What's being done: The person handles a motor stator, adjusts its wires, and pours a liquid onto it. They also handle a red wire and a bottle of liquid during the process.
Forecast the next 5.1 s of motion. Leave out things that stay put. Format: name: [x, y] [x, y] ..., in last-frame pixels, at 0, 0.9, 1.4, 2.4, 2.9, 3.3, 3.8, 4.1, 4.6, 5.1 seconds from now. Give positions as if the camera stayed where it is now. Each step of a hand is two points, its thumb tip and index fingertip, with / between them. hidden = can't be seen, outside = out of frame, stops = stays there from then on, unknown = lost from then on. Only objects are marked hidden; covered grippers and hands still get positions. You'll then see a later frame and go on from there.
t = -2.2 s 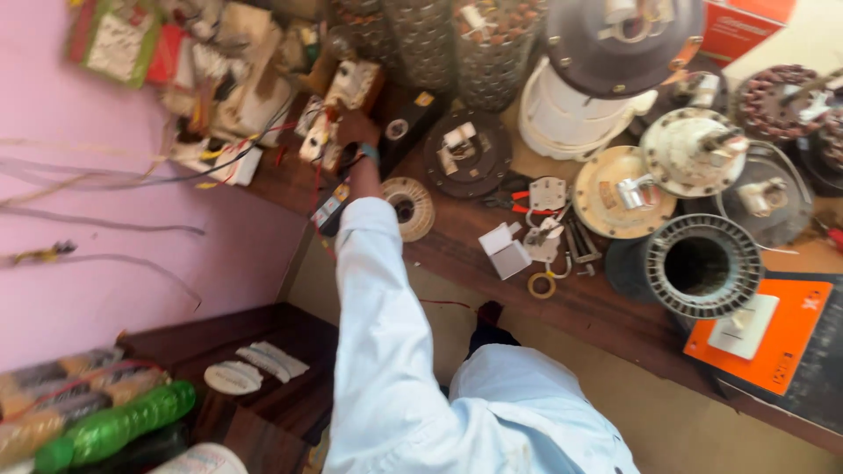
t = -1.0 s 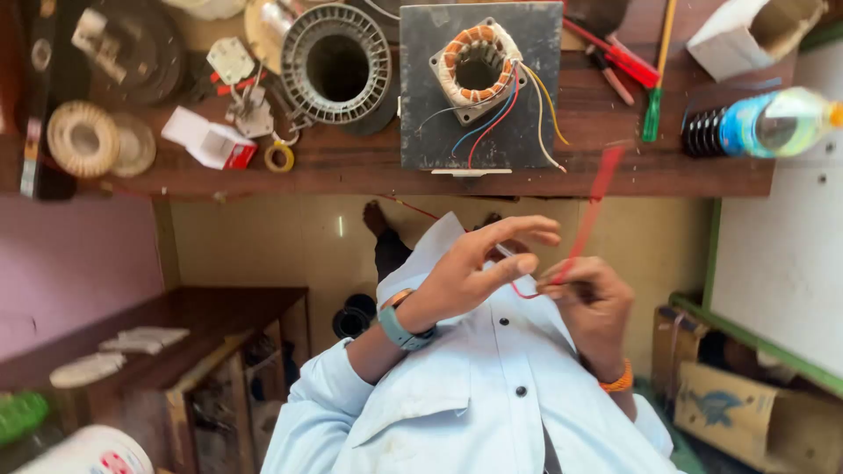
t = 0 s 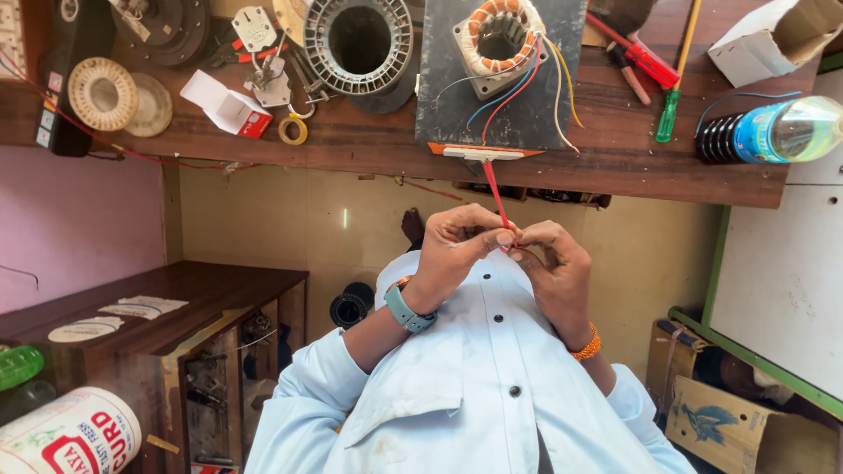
red test lead wire: [508, 232] [479, 239] [477, 243] [474, 243] [470, 242] [470, 248] [469, 243] stops
left hand: [505, 234]/[507, 229] [435, 188]/[445, 192] [432, 188]/[442, 193] [431, 181]/[443, 184] [427, 179]/[440, 185] [418, 185]/[434, 190] [411, 184]/[427, 192] [410, 183]/[427, 191] [423, 183]/[438, 190] [420, 183]/[436, 192]
right hand: [515, 250]/[522, 242] [523, 236]/[526, 230] [514, 235]/[516, 227] [505, 237]/[506, 231] [496, 242]/[496, 238] [511, 243]/[511, 241] [509, 248]/[515, 247] stops

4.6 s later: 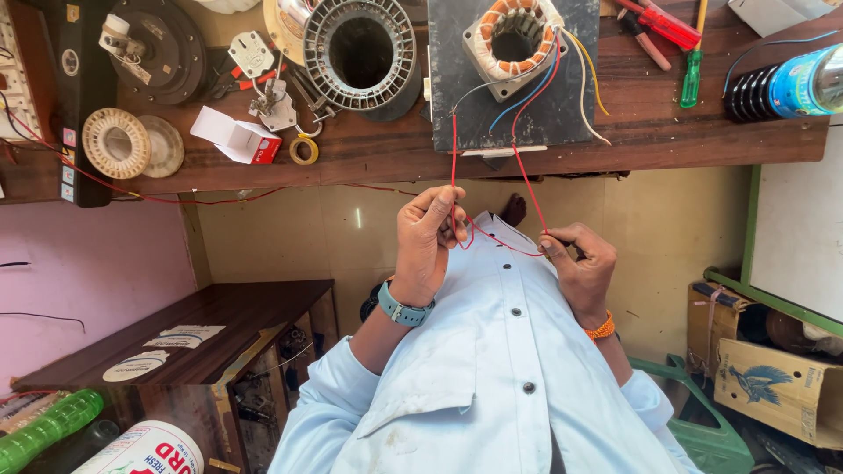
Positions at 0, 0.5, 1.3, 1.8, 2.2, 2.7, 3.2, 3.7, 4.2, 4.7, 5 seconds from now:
red test lead wire: [501, 242] [501, 241] [515, 251] [517, 249] [512, 246] [511, 243] [509, 243] [506, 243] [505, 244] [493, 239] [490, 240]
left hand: [445, 191]/[461, 195] [443, 192]/[459, 198] [425, 198]/[442, 205] [422, 197]/[440, 203] [424, 199]/[441, 202] [442, 191]/[459, 196] [440, 186]/[458, 191] stops
right hand: [541, 237]/[547, 235] [543, 237]/[549, 235] [586, 247]/[586, 251] [601, 238]/[595, 241] [588, 223]/[583, 225] [588, 222]/[584, 223] [586, 219]/[582, 222] [576, 223]/[574, 225] [575, 244]/[575, 246] [541, 199]/[542, 201] [532, 198]/[533, 198]

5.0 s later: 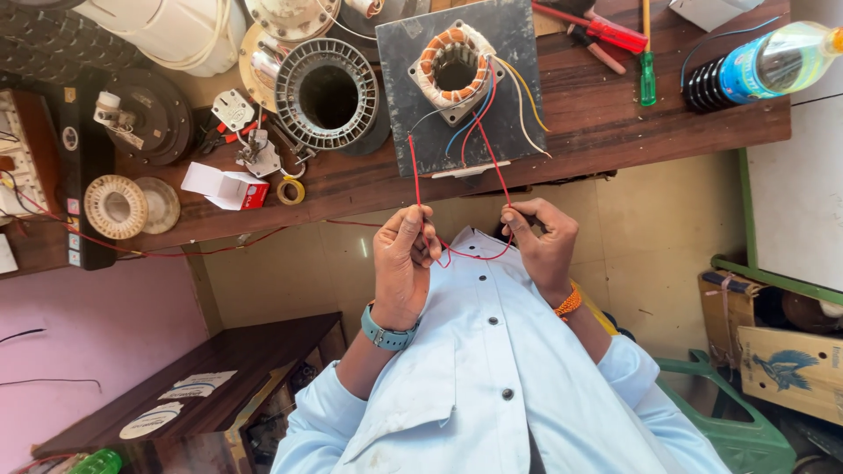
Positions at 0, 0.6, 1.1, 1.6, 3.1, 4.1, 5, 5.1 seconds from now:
right hand: [508, 211]/[509, 211] [507, 208]/[508, 209] [502, 210]/[504, 211] [499, 210]/[501, 212] [511, 212]/[511, 211] [509, 237]/[510, 237] [518, 245]/[519, 248] [516, 251]/[519, 253]

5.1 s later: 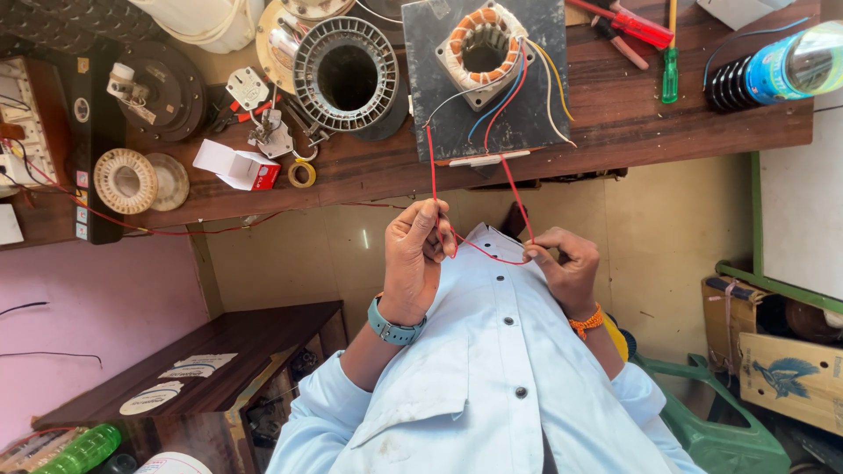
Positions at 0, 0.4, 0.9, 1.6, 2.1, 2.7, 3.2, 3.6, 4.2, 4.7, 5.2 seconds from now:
red test lead wire: [486, 253] [485, 253] [487, 252] [495, 249] [496, 251] [495, 251] [492, 247] [490, 246] [503, 249] stops
right hand: [529, 244]/[531, 246] [522, 243]/[525, 245] [533, 239]/[534, 242] [564, 221]/[559, 225] [564, 220]/[559, 226] [558, 219]/[553, 225] [533, 253]/[539, 253] [526, 245]/[531, 246] [556, 248]/[559, 253] [572, 238]/[567, 244] [568, 240]/[564, 245]

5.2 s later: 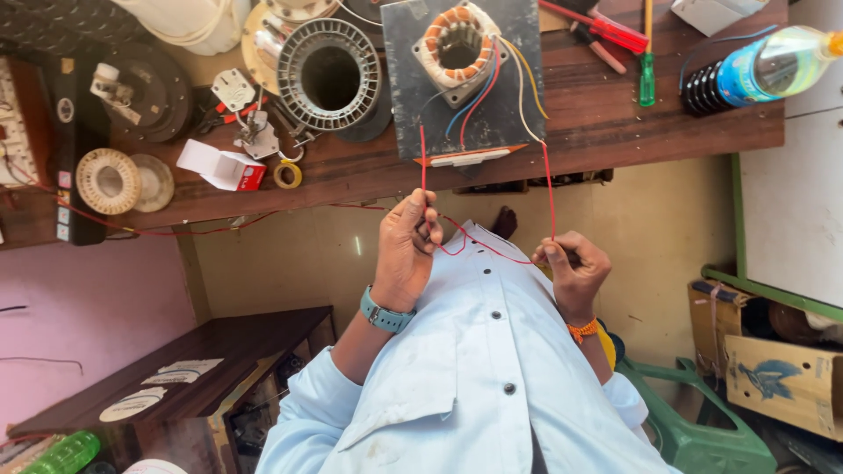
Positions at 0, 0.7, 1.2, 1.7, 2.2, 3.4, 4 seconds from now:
red test lead wire: [485, 246] [485, 246] [489, 249] [487, 247] [487, 245] [468, 237] [490, 239]
left hand: [413, 194]/[431, 201] [413, 191]/[431, 197] [414, 194]/[432, 200] [412, 196]/[429, 202] [412, 195]/[429, 202] [418, 194]/[436, 202] [466, 217]/[472, 212]
right hand: [549, 239]/[546, 244] [544, 240]/[543, 248] [555, 243]/[552, 250] [554, 224]/[549, 229] [549, 226]/[545, 231] [491, 196]/[493, 198] [507, 224]/[510, 225]

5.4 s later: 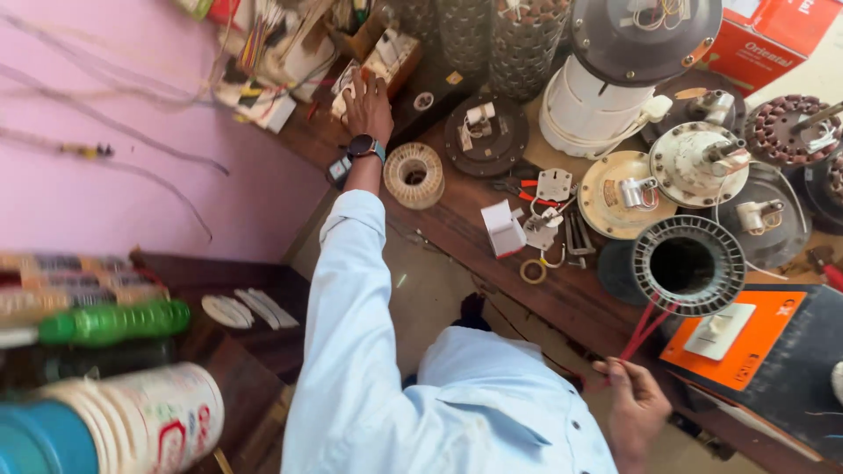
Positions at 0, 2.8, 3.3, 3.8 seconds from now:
right hand: [612, 352]/[607, 347] outside outside outside

